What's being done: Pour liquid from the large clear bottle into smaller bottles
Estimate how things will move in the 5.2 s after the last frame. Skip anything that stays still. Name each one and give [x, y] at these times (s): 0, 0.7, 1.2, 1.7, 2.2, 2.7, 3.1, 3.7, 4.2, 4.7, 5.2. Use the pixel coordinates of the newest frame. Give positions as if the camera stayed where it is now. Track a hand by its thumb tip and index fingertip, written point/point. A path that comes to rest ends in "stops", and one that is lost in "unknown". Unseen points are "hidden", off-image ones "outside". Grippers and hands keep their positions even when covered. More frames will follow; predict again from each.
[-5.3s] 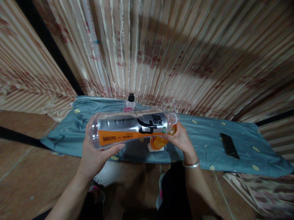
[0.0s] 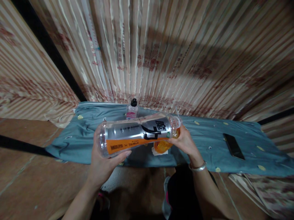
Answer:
left hand: [131, 146]/[109, 127] [131, 147]/[108, 122] [132, 147]/[105, 119] [127, 143]/[105, 121] [128, 144]/[107, 120] [131, 148]/[104, 121] [130, 148]/[104, 122] [130, 148]/[103, 122] [131, 147]/[105, 121] [131, 148]/[106, 121] [130, 150]/[104, 121]

